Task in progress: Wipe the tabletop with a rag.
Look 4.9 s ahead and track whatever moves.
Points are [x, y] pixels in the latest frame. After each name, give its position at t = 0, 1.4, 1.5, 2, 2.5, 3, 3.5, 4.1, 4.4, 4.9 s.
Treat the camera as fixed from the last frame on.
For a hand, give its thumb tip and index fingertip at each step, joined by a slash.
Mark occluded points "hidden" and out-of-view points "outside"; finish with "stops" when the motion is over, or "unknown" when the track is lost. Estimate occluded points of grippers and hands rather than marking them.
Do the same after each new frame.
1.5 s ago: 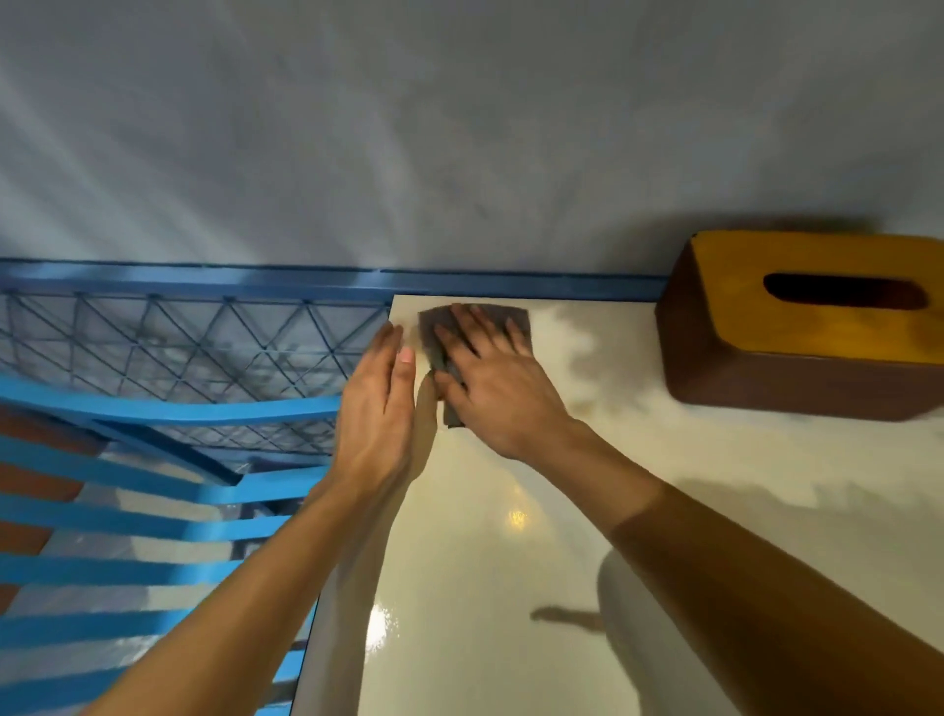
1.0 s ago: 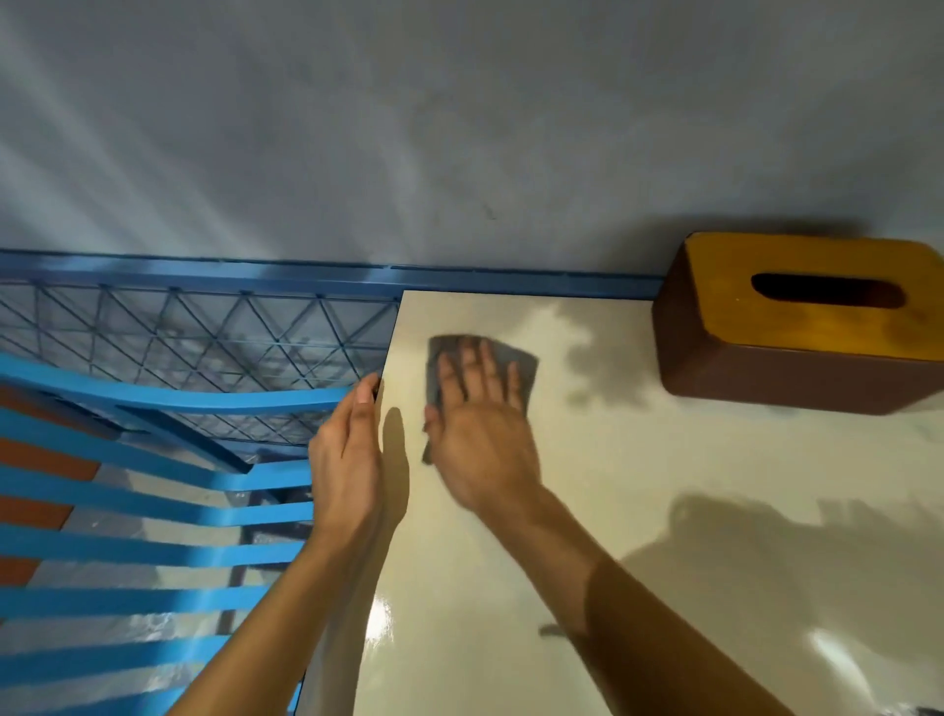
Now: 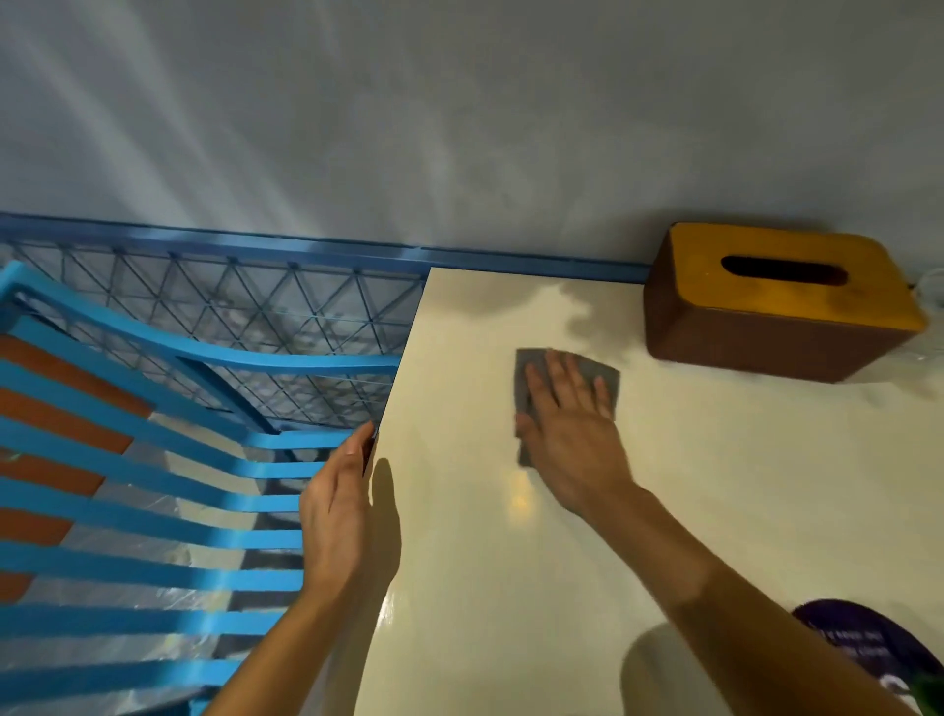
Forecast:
grey wiping rag: [563, 396] [456, 624] outside [453, 604] outside outside outside outside [509, 682] [534, 431]
left hand: [342, 442]/[365, 419] outside outside outside outside outside outside outside outside/[470, 630] [551, 539]/[539, 478]
right hand: [523, 405]/[535, 360] [394, 670]/[424, 577] outside [416, 637]/[414, 555] outside outside outside outside outside/[448, 697] [514, 459]/[499, 407]

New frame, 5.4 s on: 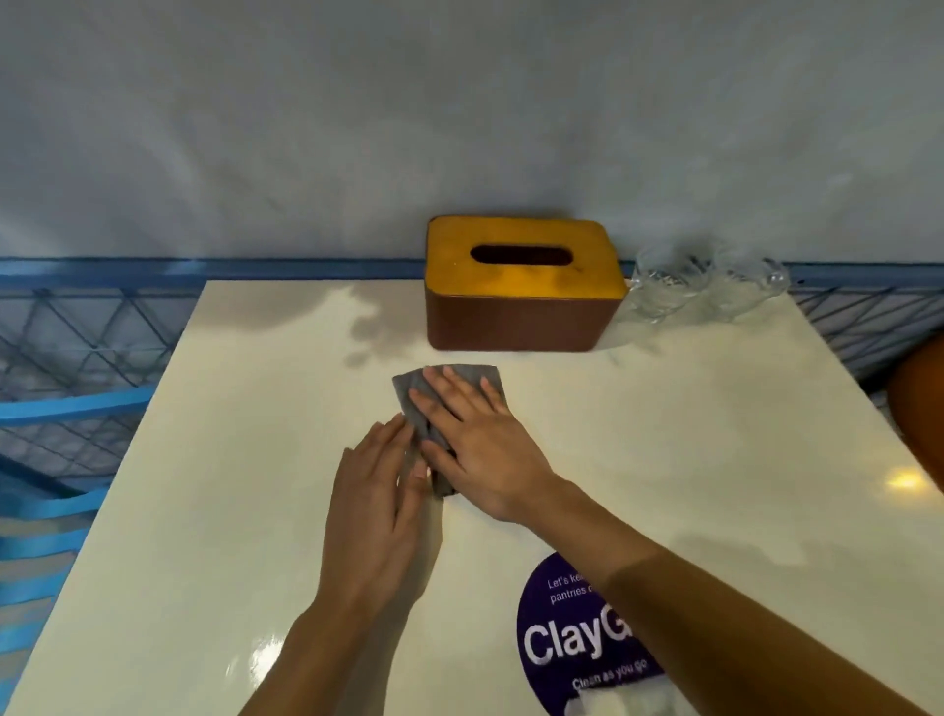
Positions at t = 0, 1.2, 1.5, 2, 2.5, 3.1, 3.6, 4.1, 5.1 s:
grey wiping rag: [447, 413] [878, 421] [873, 442] [612, 446] [642, 468] [503, 560] [523, 536] outside outside
left hand: [416, 453]/[415, 414] [760, 427]/[735, 397] [721, 457]/[699, 421] [566, 474]/[556, 439] [522, 526]/[530, 489] [448, 607]/[473, 568] outside/[411, 687] outside outside
right hand: [424, 435]/[415, 381] [848, 440]/[831, 384] [855, 458]/[828, 402] [570, 458]/[576, 402] [612, 494]/[605, 431] [461, 625]/[467, 529] [481, 568]/[490, 494] outside outside

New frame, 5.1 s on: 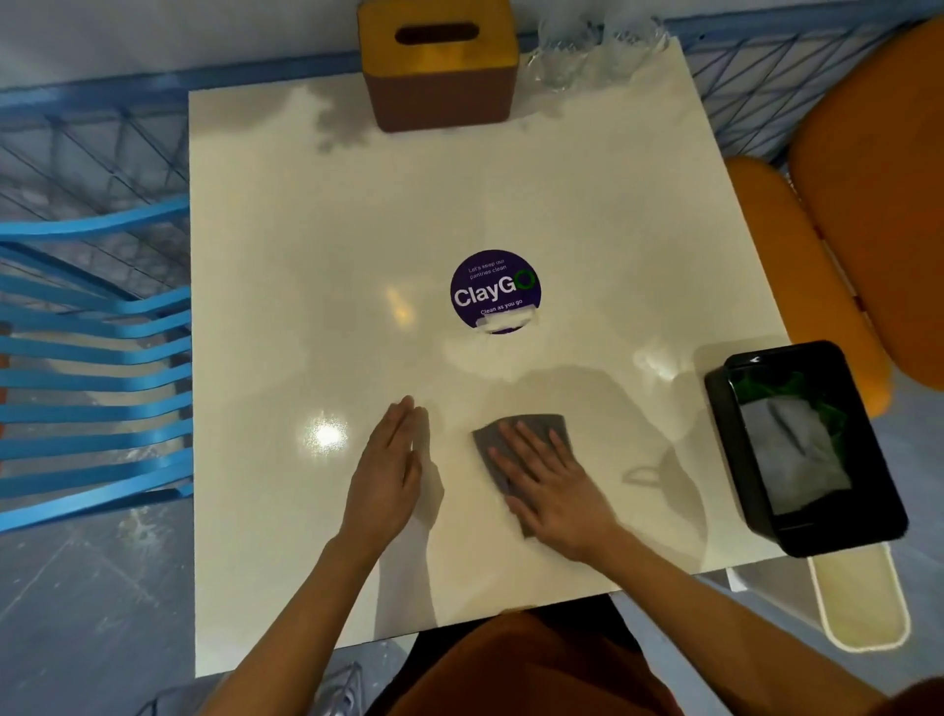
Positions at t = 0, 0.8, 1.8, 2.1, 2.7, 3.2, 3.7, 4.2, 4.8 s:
grey wiping rag: [522, 461] [539, 477] [669, 454] [660, 436] [674, 328] [752, 262] [752, 301] [731, 212] [725, 232]
black rectangular tray: [807, 446] [807, 446] [807, 446] [807, 446] [740, 473] [742, 483] [752, 469] [758, 459] [715, 402]
left hand: [411, 450]/[415, 408] [409, 492]/[415, 451] [547, 481]/[562, 447] [652, 465]/[662, 425] [686, 354]/[684, 314] [765, 283]/[772, 248] [761, 329]/[784, 316] [747, 229]/[758, 202] [726, 254]/[757, 228]
right hand: [510, 490]/[498, 442] [526, 508]/[515, 459] [633, 467]/[647, 423] [673, 447]/[667, 397] [770, 353]/[748, 343] [761, 352]/[733, 348] [766, 349]/[751, 357] [763, 349]/[742, 352] [769, 341]/[750, 344]

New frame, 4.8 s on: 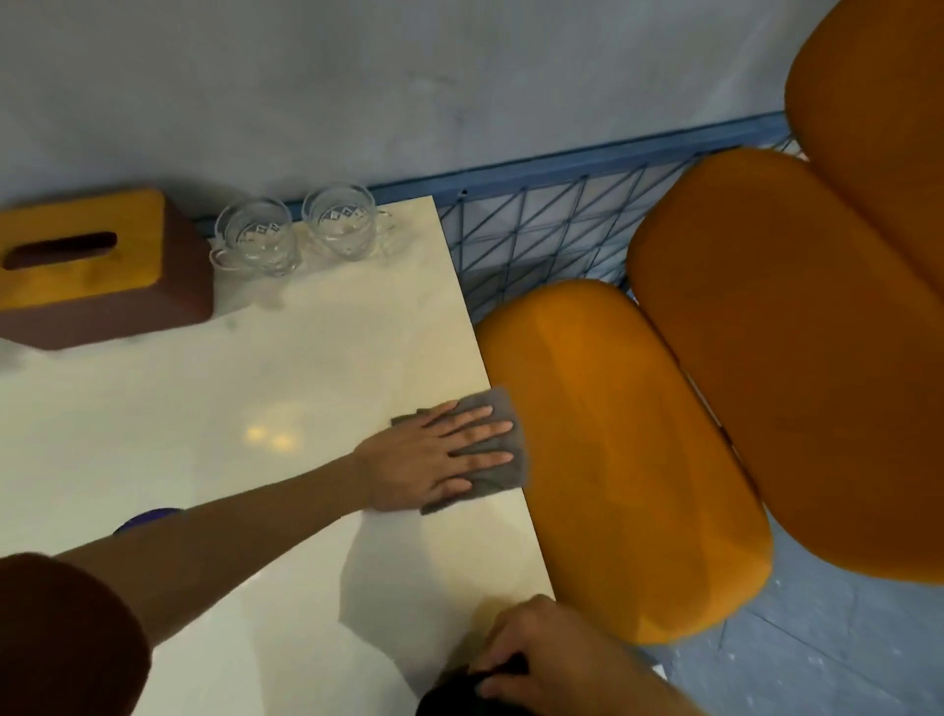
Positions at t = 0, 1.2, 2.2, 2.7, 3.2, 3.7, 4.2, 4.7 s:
grey wiping rag: [469, 449] [327, 650] outside outside outside outside outside outside
black rectangular tray: [469, 697] outside stops
left hand: [472, 478]/[507, 440] [364, 640]/[361, 569] outside outside outside outside outside outside
right hand: [470, 669]/[459, 657] [425, 528]/[425, 465] outside outside outside outside outside outside

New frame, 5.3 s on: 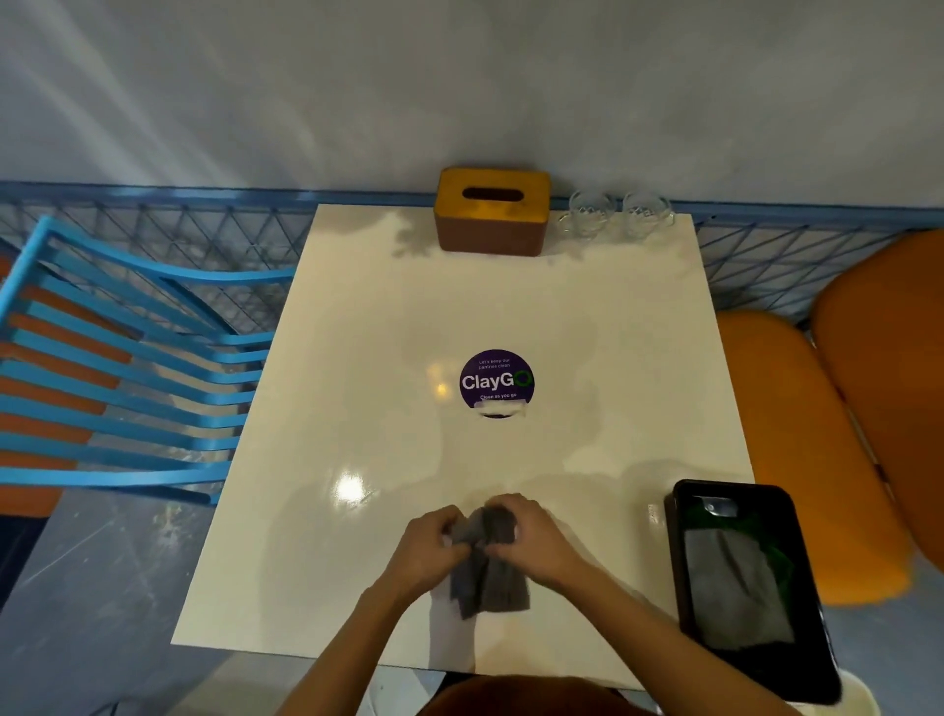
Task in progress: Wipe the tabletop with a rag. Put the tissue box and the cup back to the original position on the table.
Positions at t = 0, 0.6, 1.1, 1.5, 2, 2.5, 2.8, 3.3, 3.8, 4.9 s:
grey wiping rag: [488, 561] [553, 568] [705, 596] [754, 597] [751, 593] [735, 589] [735, 589] [735, 589] [735, 589] hidden
left hand: [471, 544]/[464, 543] [530, 536]/[533, 523] [672, 578]/[664, 541] [721, 597]/[719, 555] [713, 588]/[724, 566] [725, 570]/[742, 554] [706, 552]/[731, 558] [662, 486]/[684, 491] [586, 400]/[609, 396] [441, 210]/[426, 202]
right hand: [483, 546]/[485, 503] [566, 571]/[568, 536] [720, 581]/[720, 552] [772, 592]/[764, 564] [775, 581]/[757, 535] [762, 574]/[748, 555] [742, 550]/[738, 554] [708, 477]/[705, 483] [641, 395]/[637, 403] [537, 211]/[556, 222]

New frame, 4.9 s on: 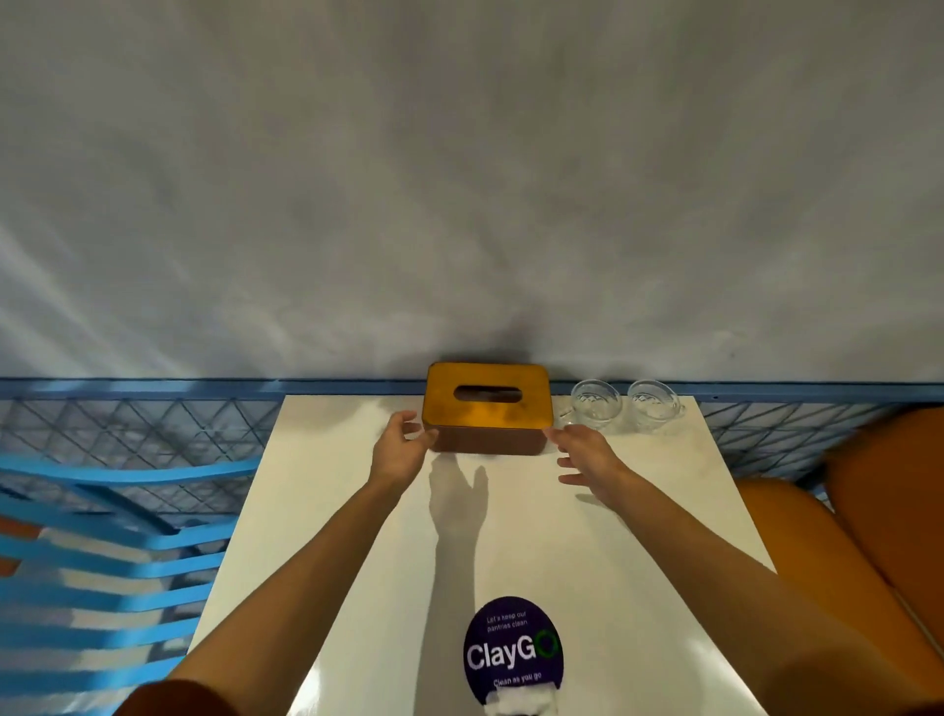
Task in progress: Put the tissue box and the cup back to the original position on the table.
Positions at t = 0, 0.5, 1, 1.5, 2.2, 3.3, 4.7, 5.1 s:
brown tissue box with yellow lid: [488, 407] [488, 406] [487, 415] [498, 470] [496, 556] [500, 564] [503, 571] [503, 571]
left hand: [433, 428]/[414, 413] [435, 400]/[416, 401] [437, 409]/[426, 408] [443, 465]/[428, 456] [433, 564]/[420, 544] [441, 576]/[422, 550] [553, 481]/[560, 470] [592, 431]/[570, 393]
right hand: [544, 427]/[562, 428] [529, 398]/[538, 410] [527, 404]/[538, 411] [549, 465]/[558, 465] [554, 555]/[556, 548] [559, 570]/[563, 555] [644, 490]/[634, 488] [624, 437]/[624, 424]

